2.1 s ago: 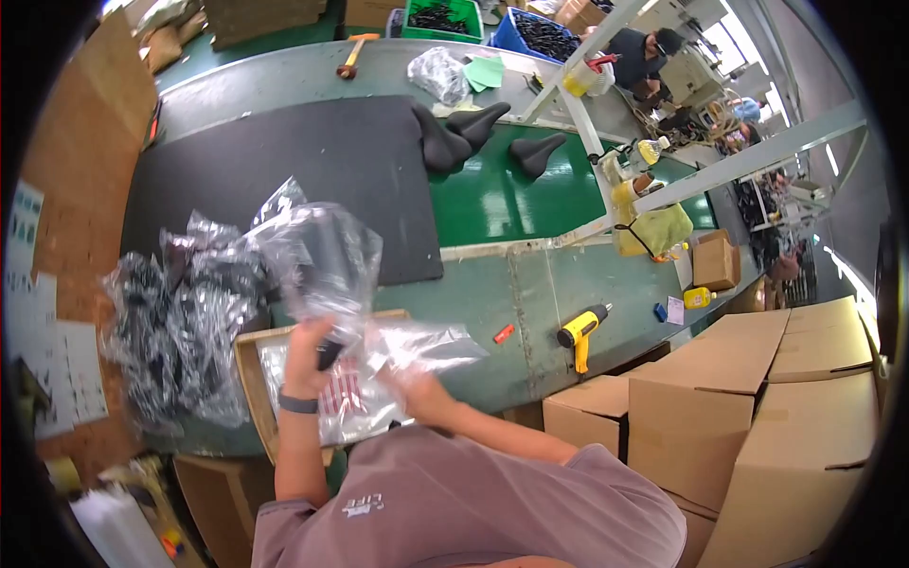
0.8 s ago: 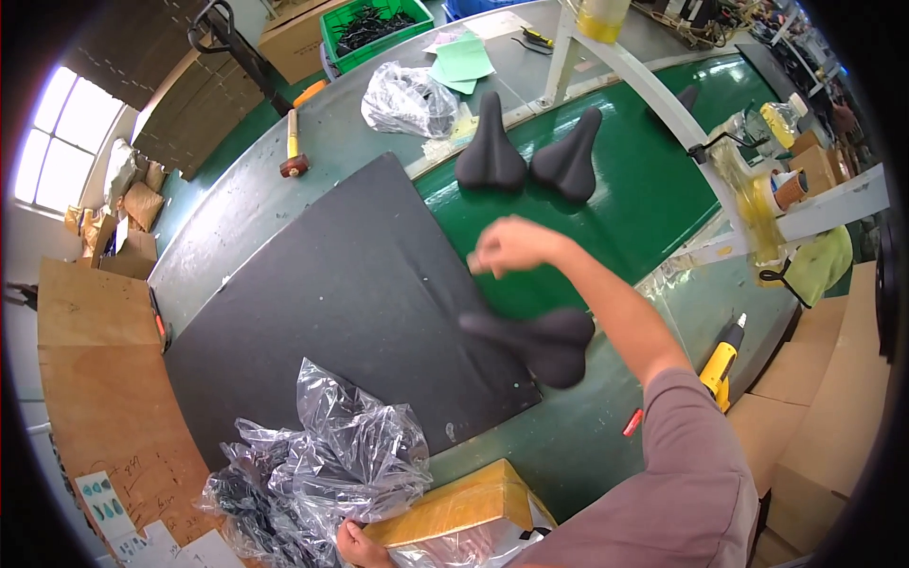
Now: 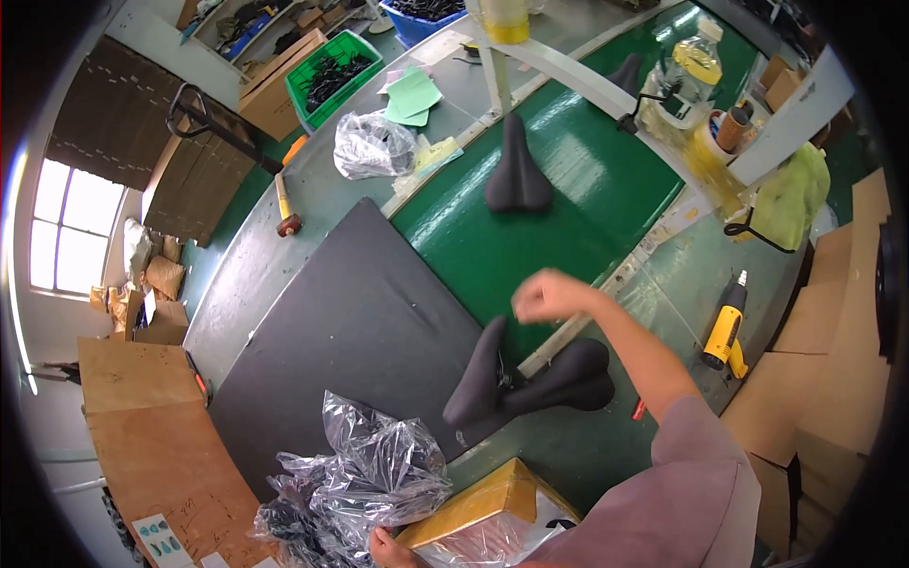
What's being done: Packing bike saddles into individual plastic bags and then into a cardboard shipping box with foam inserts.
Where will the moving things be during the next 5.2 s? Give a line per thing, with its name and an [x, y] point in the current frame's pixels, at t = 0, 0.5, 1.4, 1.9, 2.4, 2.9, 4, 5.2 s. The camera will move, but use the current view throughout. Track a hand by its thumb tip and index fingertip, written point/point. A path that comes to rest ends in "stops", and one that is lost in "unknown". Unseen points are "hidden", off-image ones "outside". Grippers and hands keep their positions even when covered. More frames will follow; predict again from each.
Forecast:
black bike saddle in clear plastic bag: [386, 483] [392, 464] hidden hidden hidden hidden hidden hidden
black bike saddle: [517, 173] [507, 253] outside outside [655, 530] [647, 530] [641, 520] outside
left hand: [385, 524]/[392, 528] [391, 519]/[386, 519] outside outside [539, 509]/[530, 513] [526, 526]/[509, 521] [443, 552]/[443, 550] outside
right hand: [524, 317]/[520, 312] [502, 269]/[538, 237] [671, 545]/outside outside [655, 530]/[679, 499] [646, 515]/[642, 523] [649, 506]/[646, 514] outside

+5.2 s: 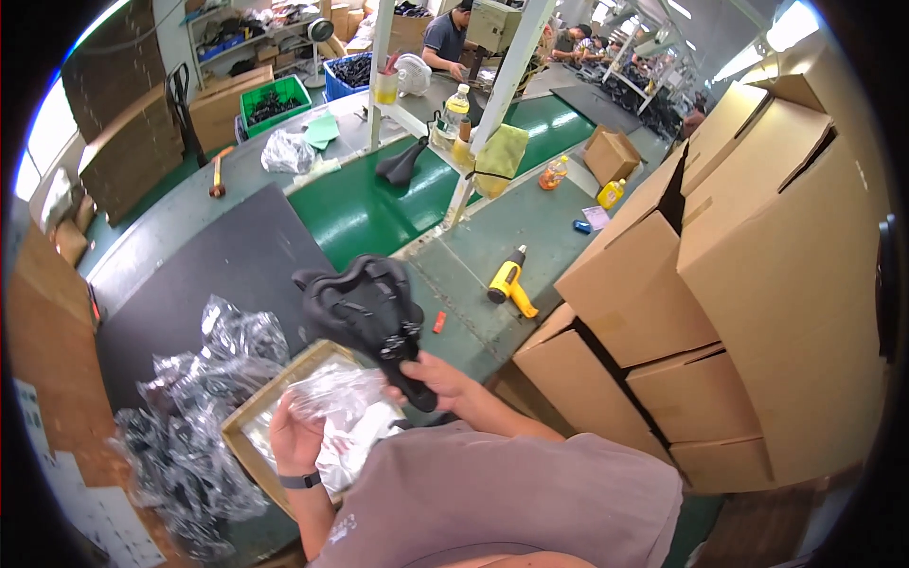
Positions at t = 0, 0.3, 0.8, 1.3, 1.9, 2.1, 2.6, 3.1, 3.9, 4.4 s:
black bike saddle: [387, 320] [387, 320] [391, 314] [411, 366] [430, 382] [422, 367] [406, 371] [362, 427] [171, 381] hidden
black bike saddle: [310, 284] [310, 284] [310, 284] [310, 284] [310, 284] [310, 284] [310, 284] [310, 284] [310, 284] [333, 287]
black bike saddle: [372, 315] [318, 355] [218, 375] hidden hidden hidden hidden hidden hidden hidden
clear plastic bag: [338, 395] [301, 334] [210, 384] hidden hidden hidden hidden hidden hidden hidden
clear plastic bag: hidden hidden hidden hidden hidden hidden [317, 439] [306, 438] [168, 375] hidden
left hand: [283, 393]/[292, 391] [260, 342]/[266, 347] [169, 402]/[159, 406] [360, 405]/[351, 405] [370, 398]/[367, 400] [360, 394]/[359, 397] [330, 423]/[337, 422] [314, 423]/[318, 423] [190, 420]/[188, 413] [360, 435]/[350, 414]
right hand: [405, 364]/[387, 362] [364, 369]/[354, 319] [344, 318]/[354, 287] [425, 375]/[436, 356] [452, 388]/[441, 413] [469, 380]/[424, 420] [423, 429]/[413, 406] [388, 439]/[362, 414] [352, 426]/[328, 420] [354, 297]/[345, 268]

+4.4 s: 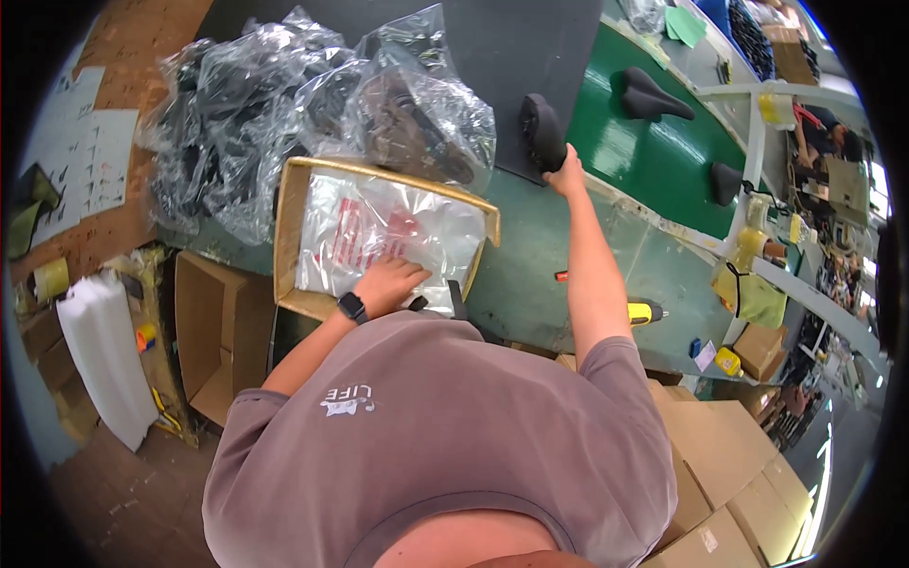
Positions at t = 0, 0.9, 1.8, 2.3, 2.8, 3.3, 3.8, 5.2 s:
black bike saddle: [541, 133] [492, 311] [539, 371] [490, 306] [478, 270] [288, 123] [267, 128] hidden
black bike saddle: [649, 97] [649, 97] [649, 97] [649, 97] [649, 97] [649, 97] [649, 97] [493, 305]
clear plastic bag: hidden [390, 212] [387, 236] [404, 323] [455, 265] [280, 125] [259, 128] hidden
left hand: [412, 294]/[426, 271] [407, 242]/[404, 242] [408, 270]/[407, 268] [408, 349]/[418, 354] [433, 313]/[438, 311] [203, 164]/[209, 155] [428, 265]/[429, 254] [428, 242]/[422, 241]
right hand: [548, 167]/[573, 140] [486, 330]/[480, 335] [480, 443]/[489, 398] [465, 368]/[458, 347] [475, 331]/[528, 280] [592, 147]/[617, 132] [605, 96]/[628, 79] [505, 342]/[489, 342]

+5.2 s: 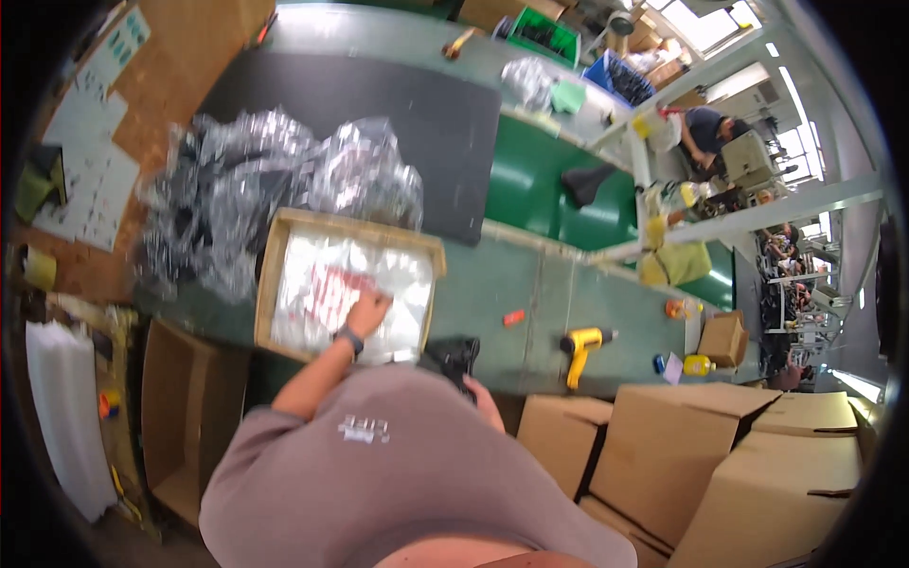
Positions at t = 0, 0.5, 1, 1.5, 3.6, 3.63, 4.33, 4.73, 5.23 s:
black bike saddle: [454, 359] [392, 329] [423, 299] [348, 188] hidden hidden hidden hidden hidden
black bike saddle: [584, 183] [584, 183] [584, 183] [584, 183] [461, 391] [463, 388] [387, 341] [401, 303] [306, 158]
clear plastic bag: [348, 295] [332, 297] [401, 309] [346, 187] hidden hidden hidden hidden hidden
clear plastic bag: hidden hidden hidden hidden [348, 297] [348, 298] [318, 312] [390, 333] [312, 157]
left hand: [390, 296]/[384, 299] [371, 293]/[377, 296] [346, 349]/[362, 354] [320, 204]/[307, 185] [406, 316]/[399, 313] [408, 317]/[400, 315] [368, 323]/[371, 321] [342, 403]/[360, 406] [299, 189]/[282, 176]
right hand: [471, 375]/[457, 379] [413, 361]/[430, 324] [429, 327]/[432, 312] [488, 264]/[500, 248] [478, 396]/[457, 402] [475, 395]/[455, 403] [403, 363]/[410, 321] [412, 334]/[406, 326] [451, 314]/[450, 302]

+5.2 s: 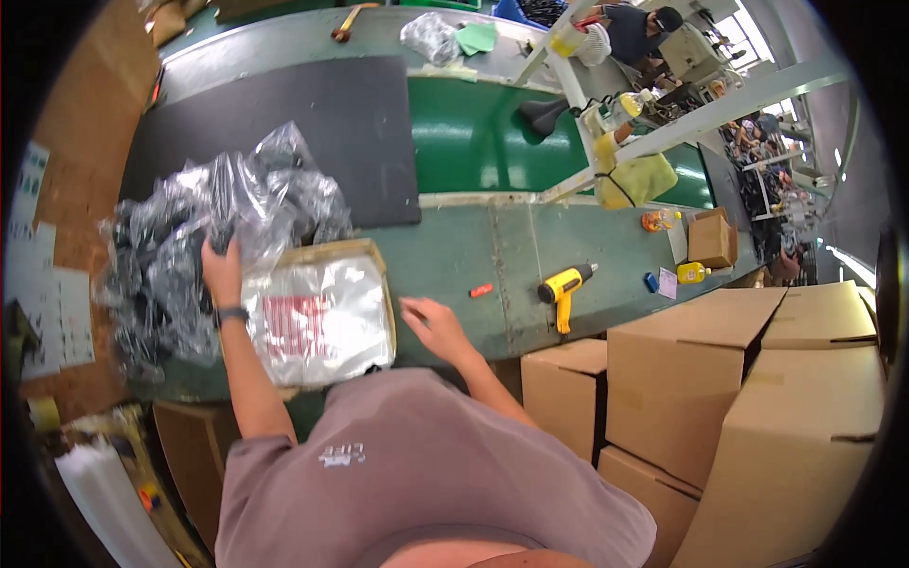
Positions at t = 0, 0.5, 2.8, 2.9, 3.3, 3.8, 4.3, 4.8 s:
black bike saddle: [227, 206] [302, 190] hidden hidden hidden hidden hidden hidden
black bike saddle: [541, 116] [541, 116] [443, 378] [442, 376] [412, 356] [376, 337] [340, 337] [192, 308]
clear plastic bag: [234, 202] [303, 188] hidden hidden hidden hidden hidden hidden
clear plastic bag: hidden hidden [319, 322] [321, 320] [316, 325] [308, 326] [282, 385] [191, 305]
left hand: [230, 239]/[212, 232] [355, 220]/[339, 202] [383, 326]/[376, 326] [382, 325]/[376, 325] [378, 333]/[373, 331] [355, 323]/[356, 330] [284, 419]/[292, 418] [200, 301]/[206, 298]
right hand: [408, 314]/[404, 301] [513, 193]/[539, 176] [455, 379]/[441, 391] [455, 373]/[443, 385] [423, 369]/[428, 362] [395, 367]/[410, 332] [360, 359]/[376, 327] [317, 385]/[308, 375]

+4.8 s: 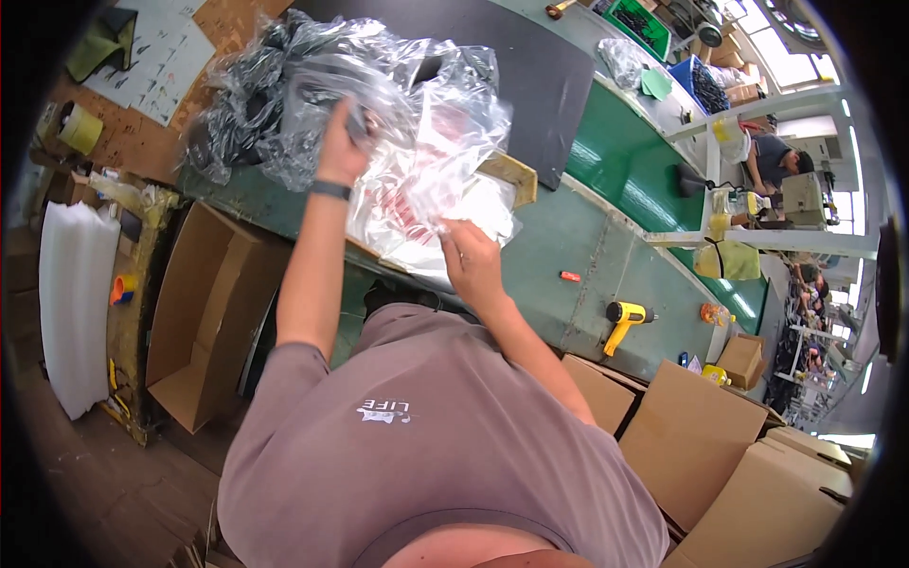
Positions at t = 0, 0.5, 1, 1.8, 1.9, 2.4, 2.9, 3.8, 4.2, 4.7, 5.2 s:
black bike saddle: [348, 102] [478, 72] hidden hidden hidden hidden hidden hidden hidden hidden hidden
black bike saddle: [689, 179] [689, 179] [689, 179] [689, 149] [675, 163] [564, 265] [541, 284] [558, 313] [603, 265] [591, 253] [246, 294]
clear plastic bag: [348, 99] [478, 72] hidden hidden hidden hidden hidden hidden hidden hidden hidden
clear plastic bag: hidden hidden hidden hidden hidden [442, 184] [440, 205] [427, 208] [463, 217] [459, 270] [319, 266]
left hand: [356, 104]/[363, 105] [542, 188]/[551, 164] [557, 191]/[542, 175] [547, 182]/[541, 169] [548, 182]/[542, 169] [509, 217]/[510, 206] [453, 220]/[452, 210] [477, 242]/[469, 240] [506, 276]/[500, 276] [403, 257]/[411, 262] [333, 332]/[340, 337]
right hand: [448, 236]/[443, 223] [524, 256]/[530, 236] [649, 191]/[671, 192] [634, 182]/[654, 165] [610, 200]/[631, 176] [505, 283]/[532, 267] [521, 301]/[546, 280] [539, 317]/[525, 323] [538, 291]/[526, 276] [540, 301]/[525, 273] [373, 266]/[379, 236]

